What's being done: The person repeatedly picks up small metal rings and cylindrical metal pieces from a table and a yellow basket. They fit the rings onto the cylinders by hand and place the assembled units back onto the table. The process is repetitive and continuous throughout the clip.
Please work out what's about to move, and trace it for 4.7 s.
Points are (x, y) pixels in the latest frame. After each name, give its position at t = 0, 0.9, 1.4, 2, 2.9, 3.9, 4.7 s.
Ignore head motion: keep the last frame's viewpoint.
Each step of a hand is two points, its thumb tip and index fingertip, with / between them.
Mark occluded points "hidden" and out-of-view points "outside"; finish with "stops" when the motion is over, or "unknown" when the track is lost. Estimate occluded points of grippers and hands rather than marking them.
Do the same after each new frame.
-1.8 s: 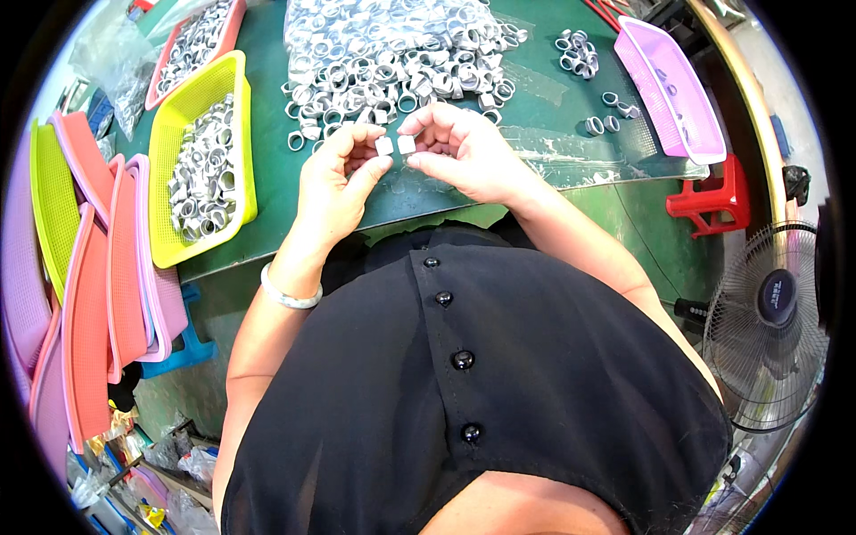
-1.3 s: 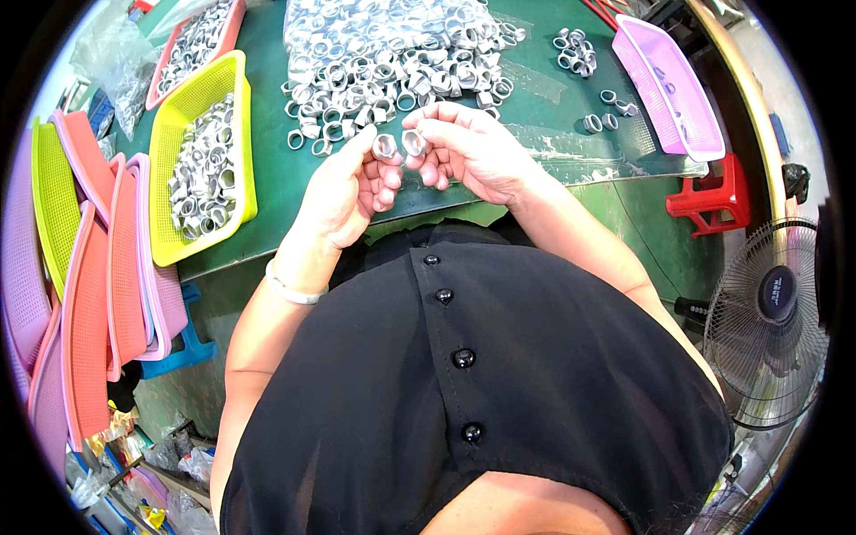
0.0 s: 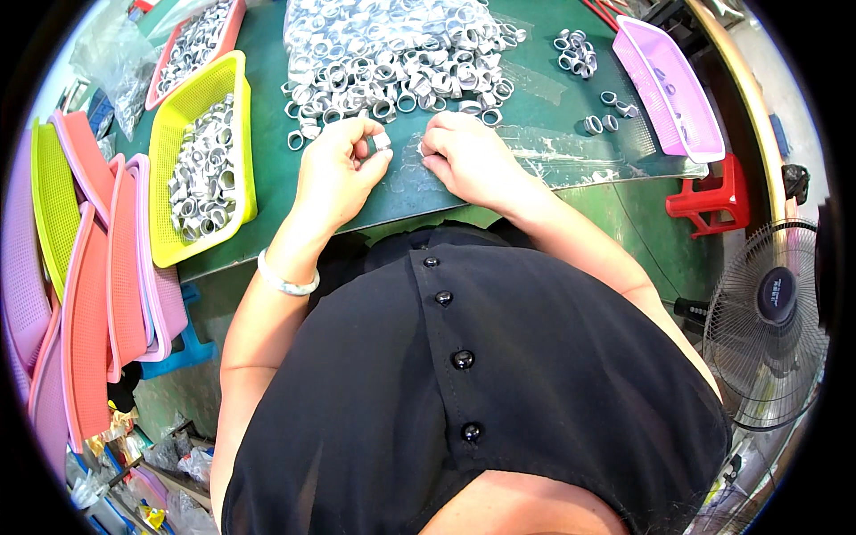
small silver metal ring: hidden hidden hidden hidden (384, 126) (374, 154) hidden
small silver metal ring: hidden hidden hidden hidden (405, 123) (396, 152) hidden
left hand: (384, 157)/(378, 136) (368, 136)/(392, 159) (359, 145)/(381, 153) (268, 133)/(255, 115) (393, 138)/(391, 112) (361, 122)/(394, 140) (370, 142)/(367, 135)
right hand: (429, 160)/(427, 146) (424, 143)/(407, 134) (406, 151)/(396, 126) (428, 109)/(420, 98) (419, 135)/(400, 112) (417, 126)/(403, 132) (419, 158)/(415, 150)

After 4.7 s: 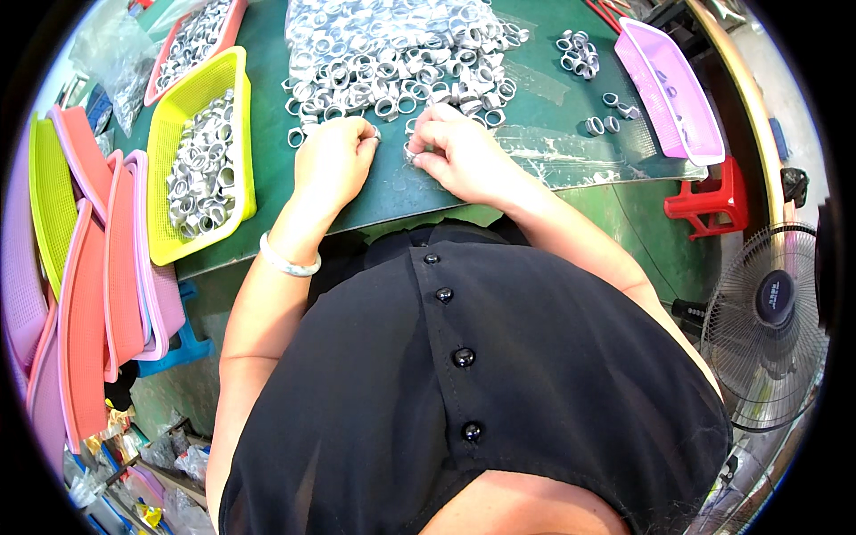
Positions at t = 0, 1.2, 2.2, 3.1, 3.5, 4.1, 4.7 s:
small silver metal ring: hidden (368, 162) (369, 169) (358, 171) (361, 175) (369, 183) (369, 183)
small silver metal ring: (374, 135) (381, 133) (387, 137) (392, 149) (393, 152) (393, 158) hidden
small silver metal ring: (411, 154) (410, 135) (414, 141) (413, 142) (412, 145) (417, 155) (404, 150)
left hand: (372, 140)/(368, 133) (360, 116)/(386, 136) (364, 130)/(393, 128) (398, 159)/(384, 147) (394, 160)/(384, 149) (398, 171)/(387, 137) (403, 171)/(386, 129)
right hand: (421, 157)/(417, 148) (422, 133)/(406, 137) (430, 133)/(412, 132) (416, 151)/(405, 135) (413, 153)/(404, 138) (406, 161)/(391, 151) (412, 151)/(396, 142)

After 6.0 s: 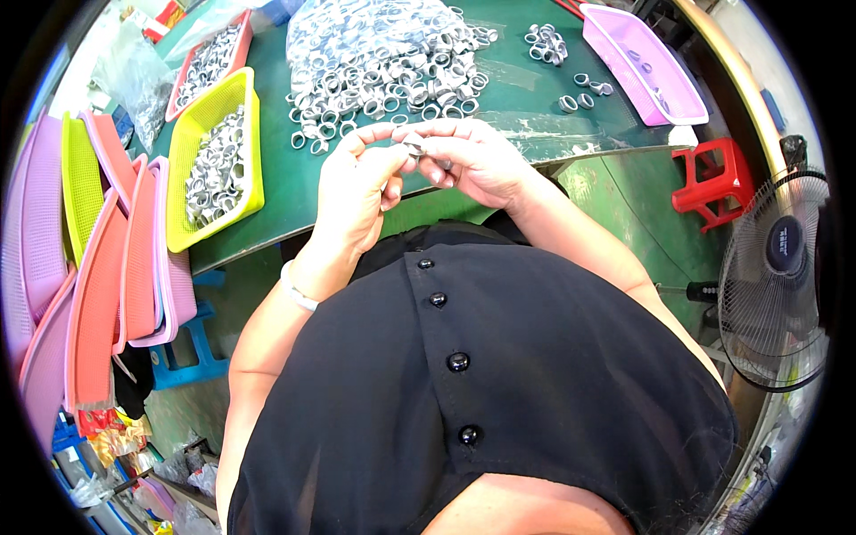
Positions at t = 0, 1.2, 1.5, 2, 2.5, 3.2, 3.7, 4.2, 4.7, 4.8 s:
small silver metal ring: hidden hidden hidden (432, 117) (413, 121) (381, 128) (377, 139) (366, 140) (380, 140) (380, 141)
small silver metal ring: hidden hidden hidden (450, 116) (429, 120) (395, 124) (390, 133) stops
left hand: (404, 148)/(391, 131) (370, 171)/(375, 163) (375, 158)/(380, 153) (433, 129)/(425, 109) (412, 136)/(407, 115) (385, 145)/(371, 107) (378, 153)/(366, 112) (387, 146)/(377, 148) (378, 151)/(381, 150) (376, 149)/(381, 150)
right hand: (426, 144)/(400, 139) (622, 75)/(628, 66) (616, 66)/(621, 55) (450, 130)/(456, 112) (441, 134)/(433, 115) (406, 134)/(395, 108) (400, 141)/(387, 113) (400, 136)/(389, 120) (404, 124)/(398, 122) (404, 124)/(398, 123)

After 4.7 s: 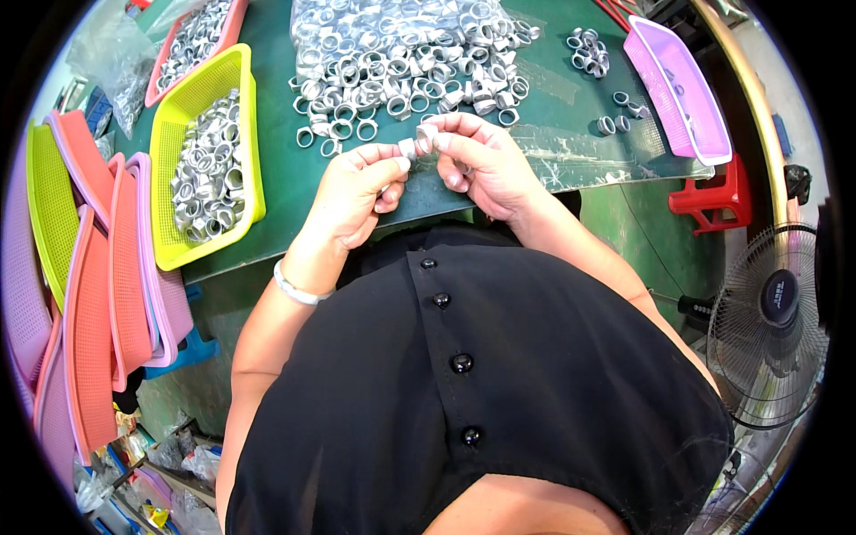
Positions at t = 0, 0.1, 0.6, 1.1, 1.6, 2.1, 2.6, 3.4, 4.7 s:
small silver metal ring: (407, 148) (407, 149) (407, 149) (405, 146) (384, 183) (370, 178) (357, 173) hidden hidden
small silver metal ring: (424, 144) (424, 145) (423, 141) (423, 139) (403, 148) (381, 149) (360, 150) hidden hidden
left hand: (404, 162)/(407, 159) (402, 160)/(407, 159) (401, 155)/(404, 156) (398, 152)/(403, 148) (368, 134)/(398, 148) (343, 141)/(365, 132) (340, 142)/(357, 152) (187, 116)/(183, 104) (392, 147)/(381, 112)
right hand: (440, 137)/(429, 129) (440, 137)/(429, 130) (441, 137)/(428, 131) (437, 138)/(424, 129) (405, 152)/(401, 133) (365, 182)/(333, 164) (395, 140)/(371, 135) (444, 108)/(430, 93) (433, 135)/(416, 115)

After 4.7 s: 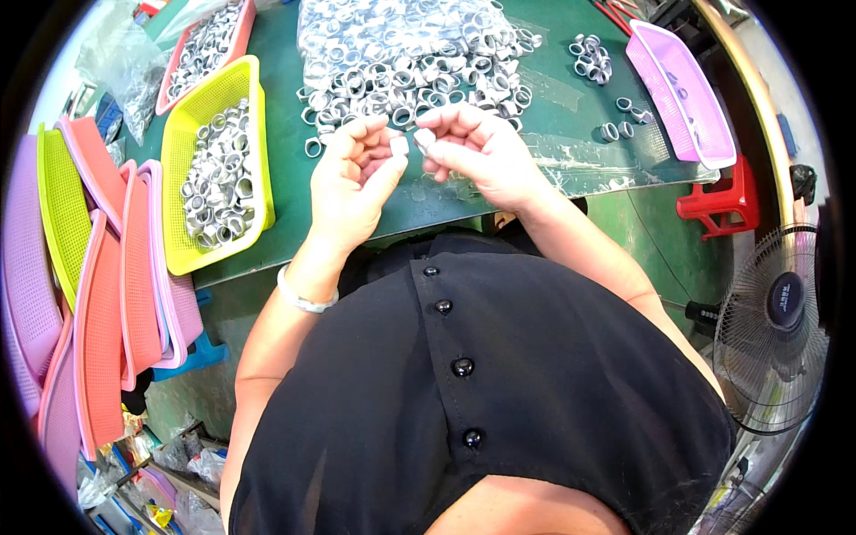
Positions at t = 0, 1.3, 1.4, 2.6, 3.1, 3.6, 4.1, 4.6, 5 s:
small silver metal ring: (399, 144) hidden hidden (379, 205) hidden hidden hidden hidden hidden
small silver metal ring: (424, 138) hidden hidden (382, 188) hidden hidden hidden hidden hidden
small silver metal ring: hidden (344, 167) (344, 166) (391, 168) hidden hidden hidden hidden hidden
small silver metal ring: hidden (418, 131) (418, 129) (411, 161) hidden hidden hidden hidden hidden
left hand: (397, 157)/(386, 122) (361, 169)/(341, 161) (362, 170)/(343, 161) (372, 143)/(400, 162) (203, 132)/(208, 121) (247, 170)/(223, 133) (219, 119)/(209, 108) (257, 73)/(255, 60) (371, 118)/(353, 85)
right hand: (436, 145)/(420, 126) (413, 137)/(413, 120) (414, 137)/(412, 118) (417, 147)/(407, 160) (426, 140)/(418, 124) (433, 157)/(423, 141) (447, 156)/(438, 138) (494, 116)/(504, 78) (459, 132)/(453, 92)

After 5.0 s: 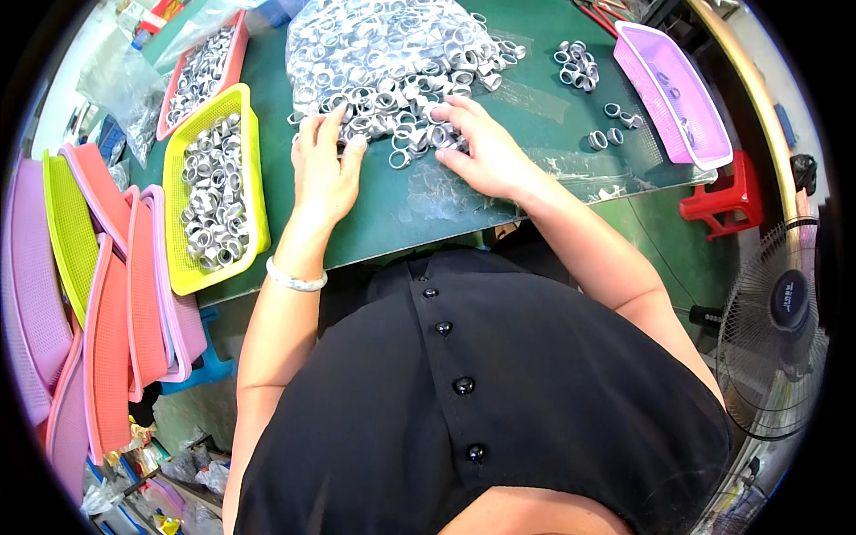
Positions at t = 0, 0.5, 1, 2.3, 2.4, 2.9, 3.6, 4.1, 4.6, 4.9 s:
small silver metal ring: hidden hidden hidden (429, 157) (430, 161) (432, 159) (418, 154) (400, 159) (392, 166) (390, 167)
small silver metal ring: hidden hidden hidden (452, 151) (451, 153) (448, 159) (444, 156) (435, 158) (428, 165) (424, 165)
left hand: (358, 142)/(339, 110) (385, 175)/(379, 143) (441, 189)/(442, 167) (422, 169)/(429, 162) (427, 172)/(433, 163) (428, 174)/(433, 163) (425, 172)/(396, 126) (416, 172)/(401, 141) (405, 177)/(392, 152) (402, 175)/(391, 151)
right hand: (445, 151)/(437, 111) (464, 173)/(447, 133) (463, 165)/(460, 148) (458, 169)/(453, 150) (460, 166)/(453, 141) (452, 176)/(438, 150) (446, 173)/(438, 149) (437, 176)/(431, 153) (429, 181)/(423, 157) (427, 184)/(419, 159)

